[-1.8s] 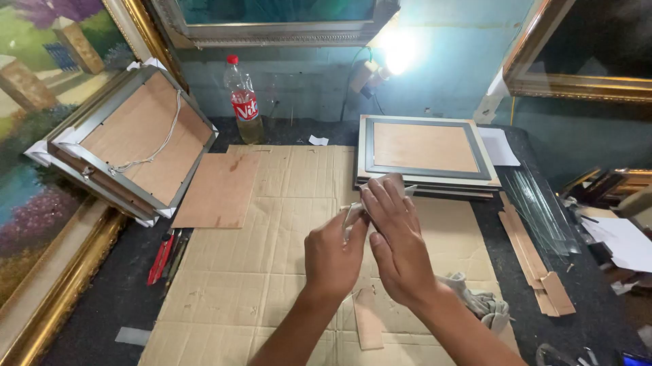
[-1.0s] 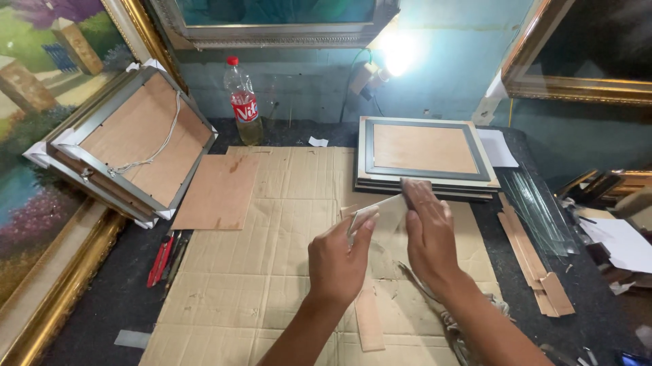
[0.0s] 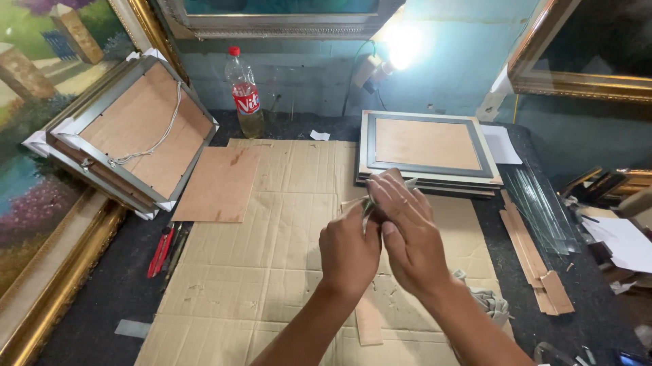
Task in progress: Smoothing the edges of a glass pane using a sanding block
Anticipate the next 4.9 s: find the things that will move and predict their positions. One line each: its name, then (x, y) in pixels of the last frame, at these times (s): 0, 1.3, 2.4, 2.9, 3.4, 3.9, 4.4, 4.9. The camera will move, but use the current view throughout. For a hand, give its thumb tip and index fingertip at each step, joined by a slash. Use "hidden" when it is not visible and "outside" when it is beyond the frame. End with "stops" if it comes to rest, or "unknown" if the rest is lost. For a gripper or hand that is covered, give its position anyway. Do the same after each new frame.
brown sanding block: (381, 193) (409, 189) (398, 189) (402, 187) (377, 191) (419, 188) (408, 187) (384, 180)
left hand: (374, 217)/(374, 214) (373, 209)/(371, 209) (386, 206)/(379, 207) (384, 204)/(377, 201) (372, 218)/(373, 211) (377, 209)/(372, 211) (372, 207)/(376, 203) (373, 217)/(374, 200)
right hand: (390, 220)/(370, 181) (418, 203)/(396, 178) (404, 204)/(384, 180) (406, 202)/(389, 176) (381, 217)/(362, 186) (410, 209)/(414, 171) (403, 218)/(395, 175) (388, 222)/(368, 182)

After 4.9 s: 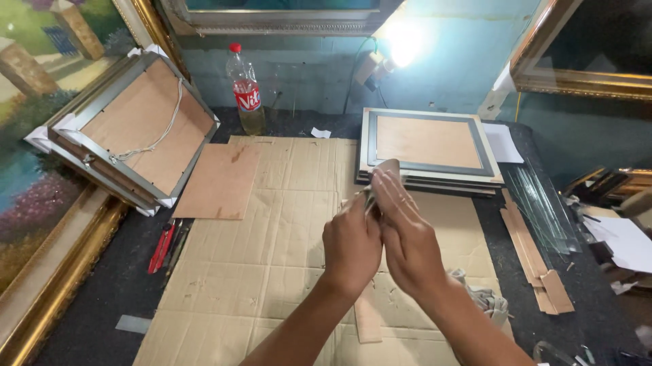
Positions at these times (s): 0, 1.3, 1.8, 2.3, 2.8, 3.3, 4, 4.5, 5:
clear glass pane: (381, 232) (349, 238) (375, 261) (374, 247) (349, 255) (330, 255) (334, 250) (335, 247) (342, 250)
brown sanding block: (384, 177) (443, 213) (404, 239) (442, 239) (361, 189) (327, 195) (360, 195) (373, 196) (387, 199)
left hand: (372, 214)/(374, 197) (322, 223)/(322, 210) (358, 231)/(364, 230) (355, 209)/(360, 210) (344, 215)/(343, 222) (321, 215)/(330, 213) (318, 210)/(324, 211) (319, 213)/(322, 217) (323, 209)/(327, 214)
right hand: (387, 219)/(368, 179) (443, 219)/(454, 203) (419, 247)/(407, 223) (457, 247)/(458, 230) (365, 218)/(358, 175) (336, 218)/(319, 183) (359, 217)/(348, 187) (365, 218)/(363, 186) (386, 219)/(383, 188)

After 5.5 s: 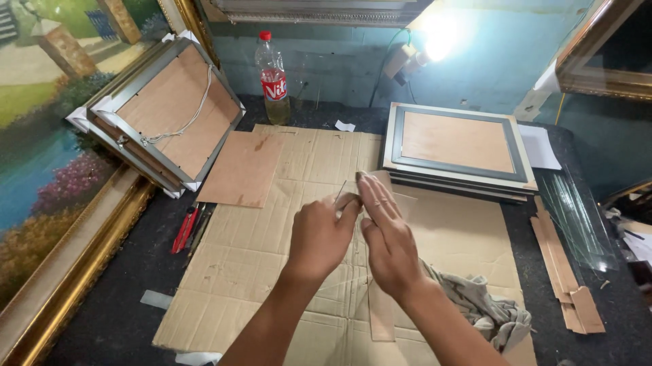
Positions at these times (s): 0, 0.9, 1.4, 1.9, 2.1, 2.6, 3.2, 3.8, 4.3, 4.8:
brown sanding block: (369, 189) (350, 193) (370, 192) (397, 197) (375, 187) (377, 182) (383, 191) (356, 187) (382, 191) (403, 198)
left hand: (357, 206)/(359, 209) (349, 212)/(356, 200) (354, 207)/(360, 199) (347, 207)/(354, 201) (365, 205)/(366, 200) (361, 204)/(361, 203) (349, 215)/(354, 194) (354, 215)/(351, 196) (348, 215)/(353, 201) (354, 215)/(360, 202)
right hand: (368, 221)/(359, 181) (370, 219)/(347, 185) (385, 214)/(366, 186) (402, 215)/(393, 184) (380, 217)/(367, 177) (368, 218)/(363, 179) (381, 212)/(374, 181) (365, 211)/(350, 179) (387, 215)/(373, 184) (404, 217)/(400, 188)

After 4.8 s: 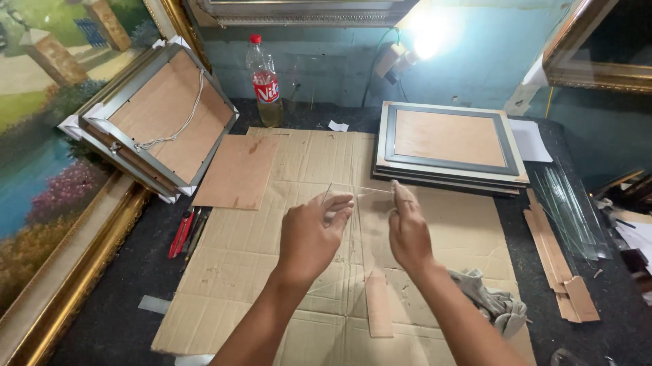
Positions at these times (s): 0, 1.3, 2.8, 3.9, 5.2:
brown sanding block: (396, 195) (357, 185) (361, 190) (402, 197) (377, 197)
right hand: (398, 214)/(392, 186) (365, 215)/(352, 176) (377, 226)/(362, 179) (405, 219)/(402, 183) (385, 220)/(372, 180)

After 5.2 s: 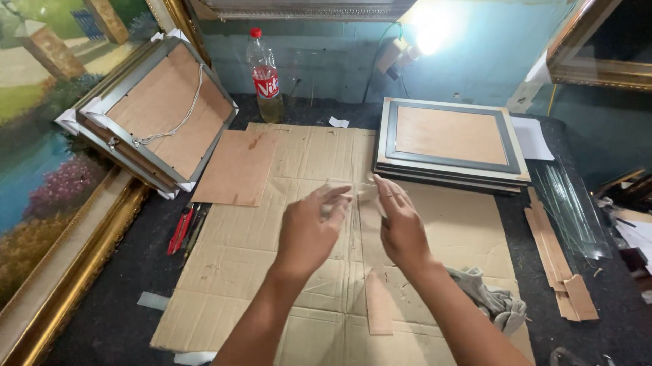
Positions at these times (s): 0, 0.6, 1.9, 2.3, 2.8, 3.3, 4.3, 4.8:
clear glass pane: (359, 242) (364, 238) (356, 239) (356, 240) (365, 241) (373, 240) (359, 239) (358, 239)
brown sanding block: (379, 194) (402, 193) (359, 187) (354, 189) (366, 189) (385, 191) (365, 186) (361, 185)
left hand: (343, 206)/(352, 188) (344, 200)/(352, 188) (345, 198)/(351, 189) (343, 201)/(348, 192) (360, 205)/(364, 198) (367, 198)/(373, 191) (348, 201)/(356, 190) (349, 199)/(353, 189)
right hand: (386, 218)/(375, 177) (407, 211)/(401, 177) (368, 216)/(356, 178) (370, 210)/(346, 180) (380, 213)/(361, 174) (394, 224)/(387, 177) (376, 218)/(362, 171) (375, 215)/(359, 173)

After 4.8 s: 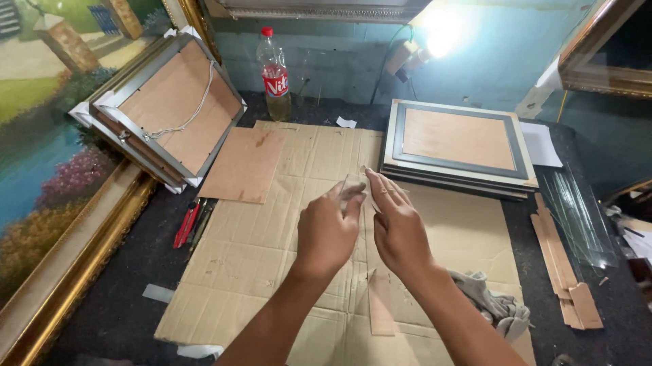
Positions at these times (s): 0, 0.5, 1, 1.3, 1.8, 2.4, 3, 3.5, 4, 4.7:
clear glass pane: (365, 240) (363, 242) (368, 237) (364, 237) (370, 235) (370, 238) (381, 240) (368, 240) (371, 243) (375, 242)
brown sanding block: (369, 186) (407, 198) (409, 199) (411, 200) (386, 189) (368, 185) (396, 195) (368, 188) (371, 190) (390, 193)
left hand: (357, 199)/(361, 190) (346, 203)/(354, 191) (355, 194)/(360, 187) (348, 196)/(355, 188) (359, 198)/(366, 184) (364, 205)/(370, 190) (384, 197)/(390, 190) (364, 205)/(370, 193) (362, 208)/(364, 197) (372, 200)/(377, 191)
right hand: (383, 217)/(367, 173) (415, 217)/(408, 185) (408, 222)/(411, 185) (409, 228)/(414, 189) (392, 217)/(380, 177) (370, 201)/(360, 166) (396, 228)/(400, 178) (375, 219)/(365, 173) (387, 216)/(369, 178) (394, 227)/(389, 182)

